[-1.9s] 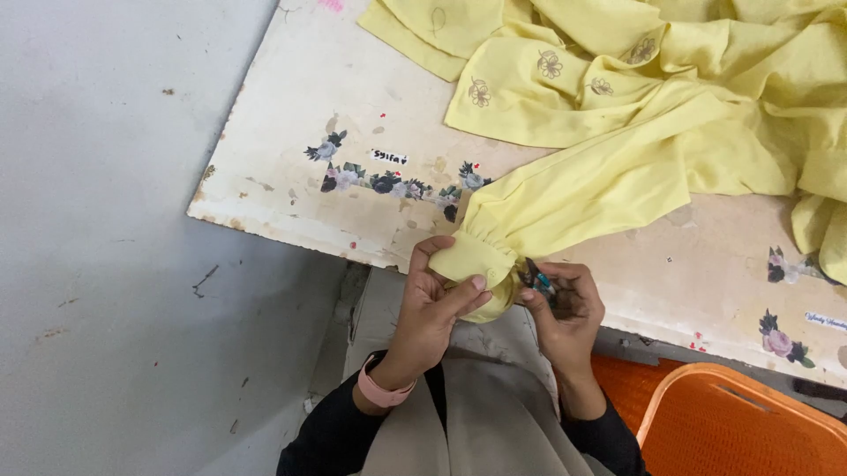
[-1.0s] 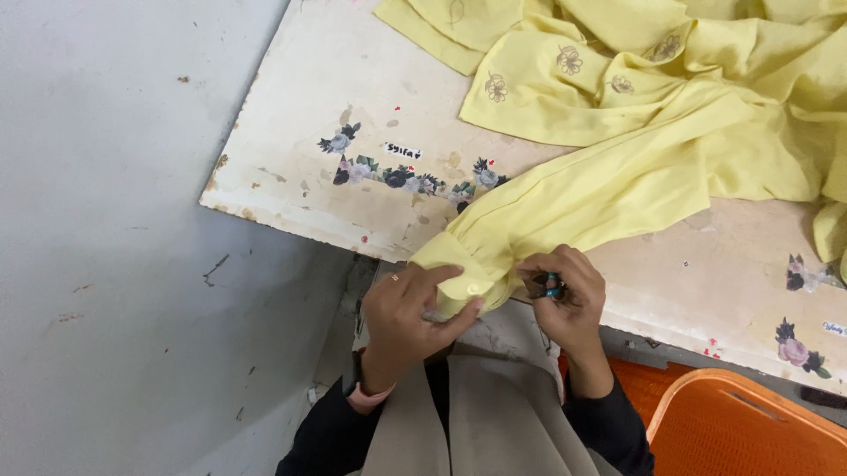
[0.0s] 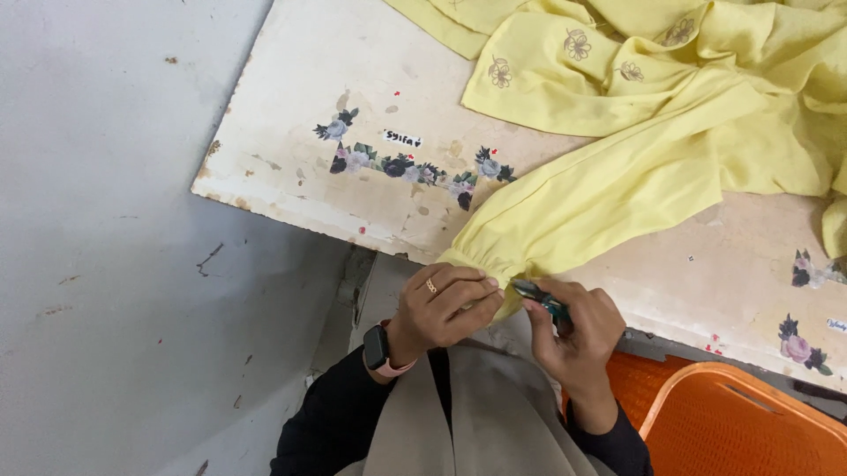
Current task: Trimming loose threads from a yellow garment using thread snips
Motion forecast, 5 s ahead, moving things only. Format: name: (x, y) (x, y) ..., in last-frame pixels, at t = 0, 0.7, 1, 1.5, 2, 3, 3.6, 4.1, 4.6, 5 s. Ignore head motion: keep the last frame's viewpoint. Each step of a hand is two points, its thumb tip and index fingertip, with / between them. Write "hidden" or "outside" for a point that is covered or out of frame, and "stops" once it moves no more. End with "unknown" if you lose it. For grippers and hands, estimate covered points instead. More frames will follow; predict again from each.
yellow embroidered garment: (695, 103) (697, 103) (700, 106) (698, 107) (694, 106) (678, 115) (670, 112) (677, 111) stops
teal and black thread snips: (543, 300) (557, 296) (554, 297) (564, 299) (540, 304) (533, 196) (549, 268) (529, 279) (536, 282) (534, 284)
left hand: (510, 292)/(501, 299) (515, 279)/(490, 256) (504, 281)/(479, 241) (499, 282)/(485, 237) (484, 281)/(485, 225) (412, 266)/(470, 255) (433, 245)/(452, 245) (465, 270)/(474, 267) (474, 277)/(472, 287) (464, 278)/(468, 279)
right hand: (515, 296)/(534, 281) (533, 282)/(539, 273) (534, 295)/(547, 279) (545, 295)/(553, 287) (517, 301)/(547, 285) (503, 198)/(510, 195) (525, 267)/(549, 242) (504, 270)/(515, 253) (513, 278)/(525, 260) (517, 279)/(523, 266)

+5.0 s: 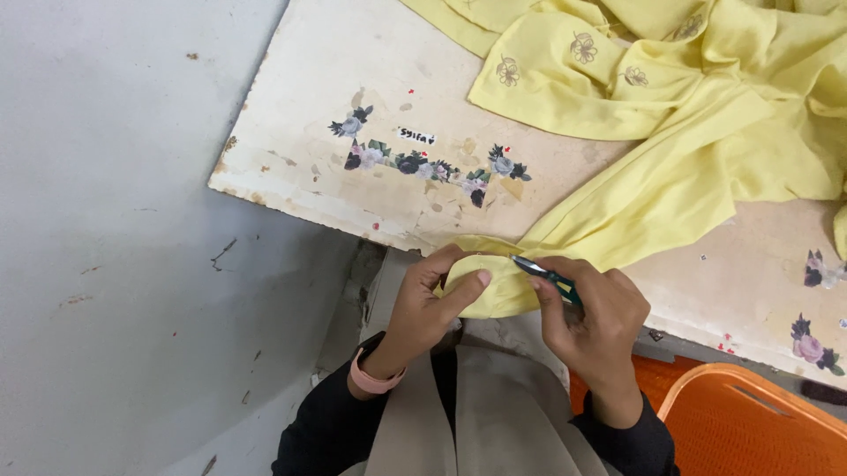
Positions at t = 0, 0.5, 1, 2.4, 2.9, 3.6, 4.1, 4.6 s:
yellow embroidered garment: (701, 110) (700, 109) (694, 107) (709, 122) (726, 136) stops
teal and black thread snips: (551, 279) (564, 301) (559, 304) (629, 341) (613, 309) (622, 314) (619, 311) (627, 314)
left hand: (479, 272)/(483, 274) (498, 292)/(498, 286) (511, 317)/(510, 307) (543, 280)/(559, 280) (571, 314)/(587, 290) (554, 301)/(571, 279) (548, 300)/(568, 277) (546, 293)/(567, 281)
right hand: (533, 274)/(539, 260) (537, 304)/(547, 280) (535, 300)/(541, 287) (600, 328)/(622, 301) (586, 296)/(620, 273) (609, 306)/(623, 300) (602, 304)/(614, 290) (595, 310)/(608, 291)

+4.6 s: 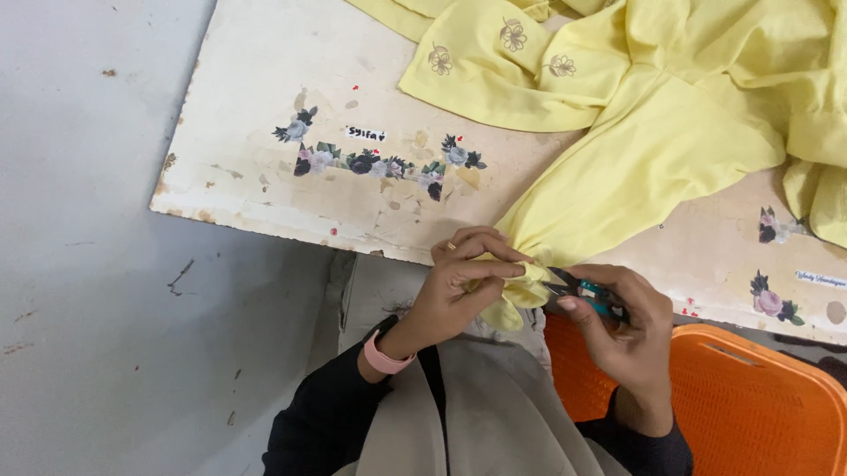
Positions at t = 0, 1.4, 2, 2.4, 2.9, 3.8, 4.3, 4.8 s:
yellow embroidered garment: (662, 103) (644, 100) (591, 87) (595, 82) (642, 70) (715, 67) (712, 76) (580, 93)
teal and black thread snips: (588, 294) (572, 287) (494, 242) (466, 295) (423, 323) (465, 357) (518, 357) (637, 340)
left hand: (507, 282)/(527, 267) (470, 264)/(502, 263) (376, 272)/(327, 213) (392, 276)/(410, 254) (402, 313)/(369, 283) (457, 321)/(461, 300) (371, 192)/(388, 217) outside
right hand: (557, 292)/(567, 272) (533, 280)/(558, 249) (452, 238)/(471, 228) (453, 269)/(442, 265) (456, 300)/(410, 278) (469, 327)/(462, 314) (497, 319)/(511, 313) (619, 305)/(634, 296)

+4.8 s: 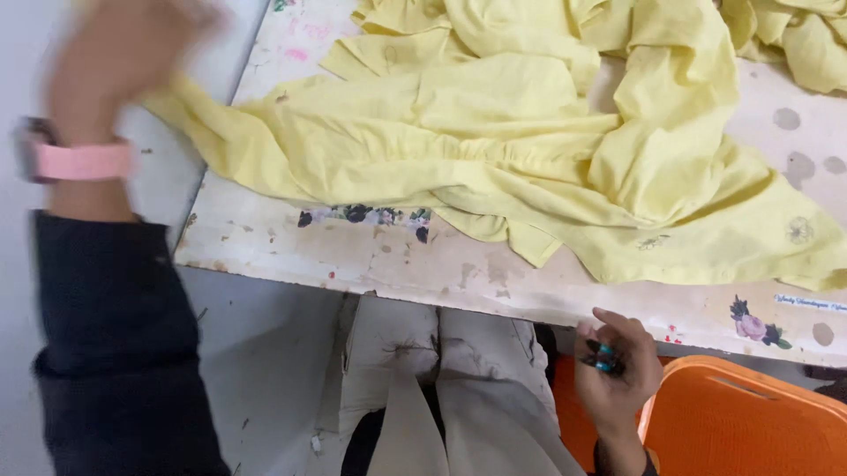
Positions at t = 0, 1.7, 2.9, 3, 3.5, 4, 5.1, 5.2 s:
yellow embroidered garment: (529, 139) (505, 132) (515, 135) (515, 135) (507, 145) (524, 142) (515, 138) (513, 138)
teal and black thread snips: (603, 357) (769, 149) (775, 181) (745, 223) (575, 268) (531, 257) (516, 349) (516, 324)
left hand: (215, 14)/(193, 26) (361, 238)/(371, 177) (380, 280)/(364, 265) (417, 331)/(408, 331) (471, 346)/(491, 311) (436, 276)/(442, 246) (449, 280)/(447, 248) (444, 278)/(445, 243)
right hand: (585, 325)/(596, 315) (735, 132)/(727, 122) (759, 187)/(773, 198) (729, 219)/(737, 196) (559, 275)/(580, 245) (500, 263)/(533, 225) (476, 345)/(481, 351) (484, 327)/(497, 313)

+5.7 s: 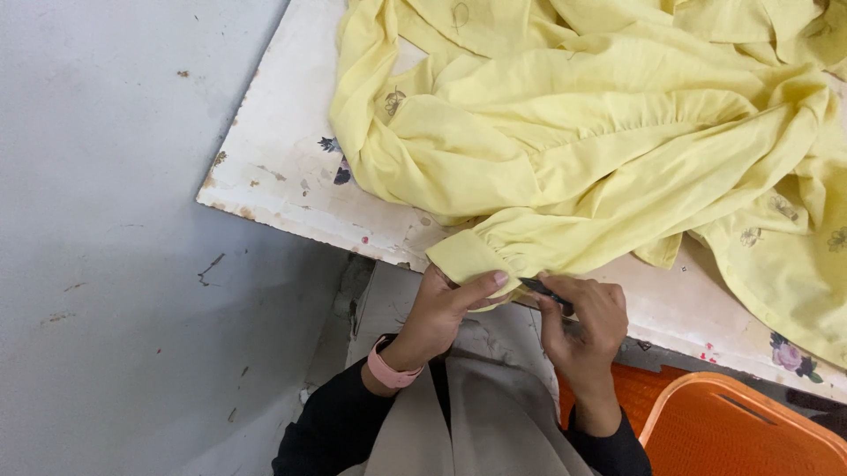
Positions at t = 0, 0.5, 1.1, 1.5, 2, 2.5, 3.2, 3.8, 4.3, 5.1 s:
teal and black thread snips: (549, 294) (580, 318) (575, 358) (569, 314) (585, 325) (587, 272) (576, 282) (564, 288) (570, 314) (546, 281)
left hand: (507, 274)/(507, 242) (489, 248)/(500, 233) (476, 254)/(481, 225) (490, 265)/(497, 257) (512, 274)/(515, 270) (505, 266)/(515, 268) (503, 269)/(513, 270) (515, 272)/(522, 278) (498, 253)/(511, 254) (489, 327)/(448, 257)
right hand: (534, 288)/(541, 281) (539, 300)/(543, 305) (538, 361)/(539, 367) (539, 274)/(537, 275) (552, 286)/(551, 283) (567, 270)/(582, 254) (560, 281)/(566, 270) (559, 285)/(564, 279) (542, 291)/(540, 293) (509, 257)/(506, 279)

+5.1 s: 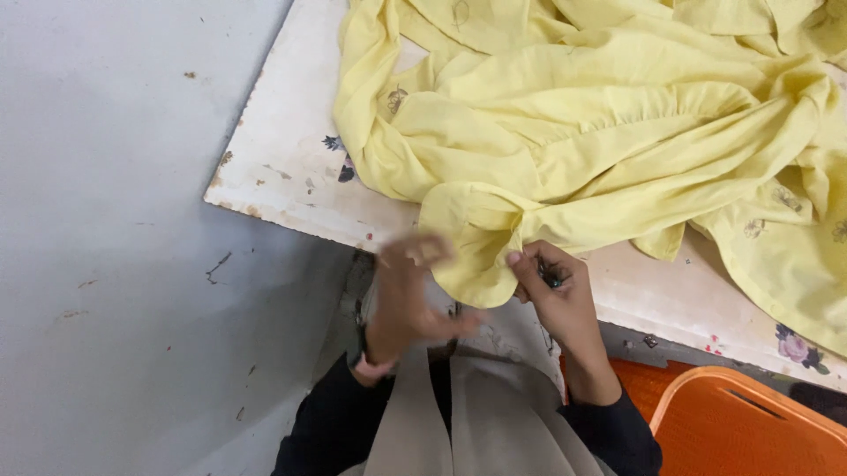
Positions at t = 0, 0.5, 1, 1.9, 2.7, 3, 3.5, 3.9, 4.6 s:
teal and black thread snips: (548, 275) (591, 260) (514, 279) (535, 279) (548, 304) (556, 305) (569, 308) (635, 314) (593, 323)
left hand: (492, 321)/(450, 253) (473, 249)/(481, 239) (479, 275)/(477, 294) (497, 285)/(494, 262) (493, 294)/(505, 295) (501, 304)/(510, 307) (553, 270)/(572, 258) (570, 284)/(566, 287) (567, 293)/(571, 276)
right hand: (511, 252)/(508, 274) (563, 238)/(597, 223) (505, 279)/(512, 266) (520, 272)/(524, 264) (537, 302)/(541, 291) (546, 292)/(542, 286) (524, 296)/(531, 293) (588, 295)/(592, 302) (567, 305)/(592, 317)

